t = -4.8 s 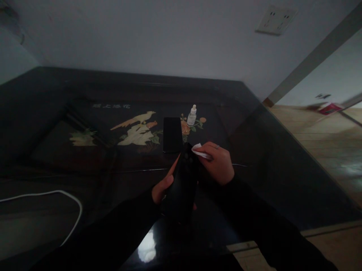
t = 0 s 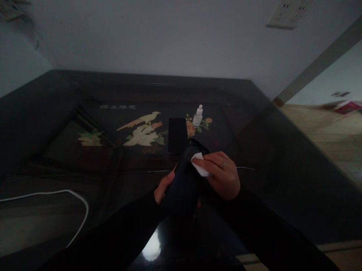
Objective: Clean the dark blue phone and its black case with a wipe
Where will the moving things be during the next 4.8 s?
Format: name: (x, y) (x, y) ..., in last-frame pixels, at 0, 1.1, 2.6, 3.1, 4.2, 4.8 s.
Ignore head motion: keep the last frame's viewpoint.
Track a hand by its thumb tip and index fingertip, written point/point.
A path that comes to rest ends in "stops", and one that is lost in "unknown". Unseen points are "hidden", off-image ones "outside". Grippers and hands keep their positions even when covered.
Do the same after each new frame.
white wipe: (200, 164) (208, 148) (199, 153) (196, 153) (196, 148) (192, 168)
left hand: (173, 170)/(195, 167) (182, 188)/(180, 157) (185, 193)/(179, 159) (186, 193)/(180, 158) (172, 182)/(180, 163) (175, 181)/(179, 161)
right hand: (204, 166)/(193, 162) (207, 148)/(200, 145) (193, 150)/(189, 148) (185, 150)/(182, 148) (189, 148)/(184, 146) (192, 170)/(183, 167)

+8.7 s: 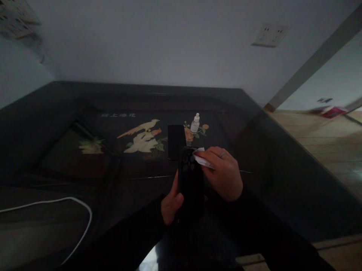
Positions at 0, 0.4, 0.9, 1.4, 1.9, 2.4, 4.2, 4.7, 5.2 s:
white wipe: (203, 158) (202, 179) (192, 168) (201, 163) (201, 167) (191, 166) (195, 154) (186, 169) (194, 156)
right hand: (201, 158)/(194, 155) (198, 178)/(190, 175) (187, 168)/(179, 165) (200, 165)/(191, 162) (201, 171)/(192, 168) (192, 164)/(182, 162) (194, 159)/(185, 155) (190, 163)/(181, 161) (192, 159)/(185, 155)

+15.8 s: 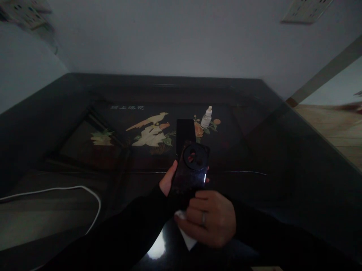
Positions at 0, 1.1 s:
white wipe: (186, 230) (219, 157)
left hand: (188, 161)/(199, 160) (178, 159)/(203, 164)
right hand: (185, 208)/(182, 205) (217, 159)/(210, 155)

